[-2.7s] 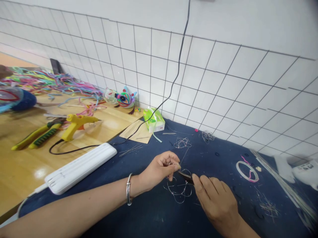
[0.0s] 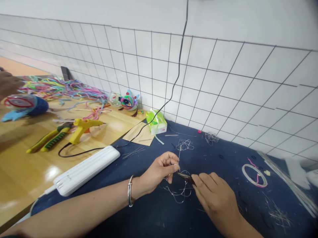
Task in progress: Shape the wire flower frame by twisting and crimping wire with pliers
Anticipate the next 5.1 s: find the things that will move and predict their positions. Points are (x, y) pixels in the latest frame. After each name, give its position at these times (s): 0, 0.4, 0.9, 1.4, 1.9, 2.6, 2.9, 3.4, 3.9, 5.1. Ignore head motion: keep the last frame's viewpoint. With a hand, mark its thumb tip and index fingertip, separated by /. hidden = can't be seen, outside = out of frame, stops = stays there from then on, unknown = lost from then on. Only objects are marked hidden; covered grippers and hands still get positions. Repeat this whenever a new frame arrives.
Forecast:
wire flower frame: (179, 186) (179, 185) (179, 184) (178, 189) (179, 190) (176, 192) (176, 192) (173, 198) stops
yellow and black needle-nose pliers: (191, 180) (191, 180) (195, 185) (196, 189) (197, 190) (199, 179) (197, 186) (196, 189) stops
left hand: (179, 167)/(178, 161) (179, 166)/(178, 163) (180, 168)/(178, 164) (182, 177)/(182, 174) (182, 175)/(183, 171) (181, 173)/(179, 171) (179, 171)/(180, 166) (179, 176)/(182, 167) stops
right hand: (199, 185)/(193, 176) (199, 186)/(193, 177) (199, 187)/(193, 181) (199, 197)/(194, 192) (199, 197)/(194, 189) (200, 187)/(197, 180) (197, 192)/(193, 187) (191, 196)/(189, 193) stops

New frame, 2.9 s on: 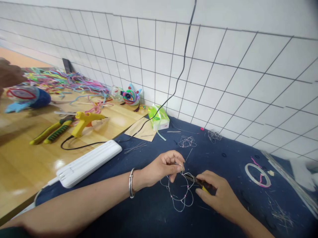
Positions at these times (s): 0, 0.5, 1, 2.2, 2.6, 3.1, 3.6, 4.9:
wire flower frame: (179, 190) (176, 195) (175, 195) (176, 196) (176, 196) (176, 195) (177, 192) (174, 195)
yellow and black needle-nose pliers: (201, 184) (199, 187) (196, 187) stops
left hand: (183, 168)/(183, 163) (182, 173)/(185, 164) (182, 175)/(185, 167) (182, 173)/(186, 166) (183, 175)/(186, 167) (183, 174)/(185, 168) (183, 174)/(185, 165) (184, 175)/(184, 177)
right hand: (200, 190)/(197, 185) (195, 193)/(192, 190) (195, 194)/(191, 191) (194, 193)/(191, 191) (194, 193)/(192, 193) (194, 192)/(192, 192) (194, 192)/(191, 190) (196, 195)/(192, 195)

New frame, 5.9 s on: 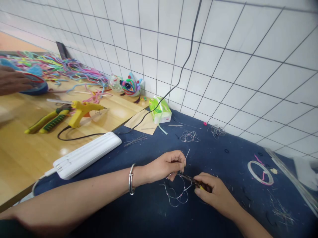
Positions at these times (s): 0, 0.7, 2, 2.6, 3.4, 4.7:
right hand: (197, 190)/(193, 188) (197, 191)/(192, 189) (199, 191)/(194, 189) (201, 190)/(196, 188) (199, 194)/(194, 191) (202, 188)/(197, 178)

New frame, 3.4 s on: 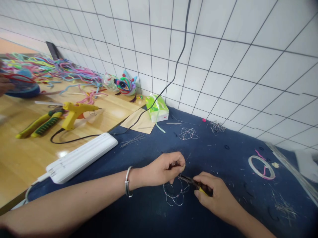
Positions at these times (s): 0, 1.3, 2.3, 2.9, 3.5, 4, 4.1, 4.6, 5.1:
wire flower frame: (175, 189) (179, 184) (170, 165) (171, 167) (171, 169) (172, 169) (172, 169) (171, 168) (172, 171)
yellow and black needle-nose pliers: (197, 185) (197, 183) (191, 161) (192, 164) (191, 167) stops
left hand: (183, 169)/(182, 170) (183, 162)/(182, 166) (175, 147)/(175, 149) (177, 150)/(176, 152) (177, 152)/(176, 154) (177, 154)/(176, 156) (177, 153)/(176, 155) (176, 151)/(174, 153) (177, 153)/(176, 155)
right hand: (198, 193)/(193, 190) (202, 187)/(196, 177) (194, 167)/(189, 163) (193, 168)/(189, 168) (194, 172)/(187, 169) (193, 169)/(188, 171) (192, 169)/(188, 171) (192, 170)/(190, 173) (192, 173)/(187, 172)

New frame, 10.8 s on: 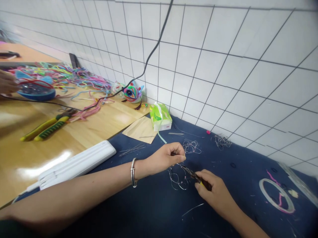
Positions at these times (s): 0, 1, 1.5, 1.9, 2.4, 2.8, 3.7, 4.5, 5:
wire flower frame: (179, 176) (177, 183) (177, 183) (177, 183) (177, 185) (178, 182) (177, 187) (179, 187) (179, 189)
yellow and black needle-nose pliers: (199, 179) (197, 181) (197, 182) (197, 181) (196, 183) (199, 180) (197, 184) (199, 186) (199, 186)
left hand: (186, 158)/(183, 159) (185, 163)/(183, 165) (185, 164)/(183, 165) (185, 162)/(182, 164) (185, 165)/(182, 167) (184, 162)/(181, 163) (185, 166)/(182, 167) (185, 167)/(182, 170) (185, 168)/(182, 171)
right hand: (198, 184)/(194, 184) (197, 186)/(192, 189) (198, 186)/(196, 192) (197, 186)/(193, 189) (197, 186)/(194, 191) (198, 184)/(195, 185) (198, 190)/(193, 190) (200, 191)/(194, 191) (201, 192)/(197, 194)

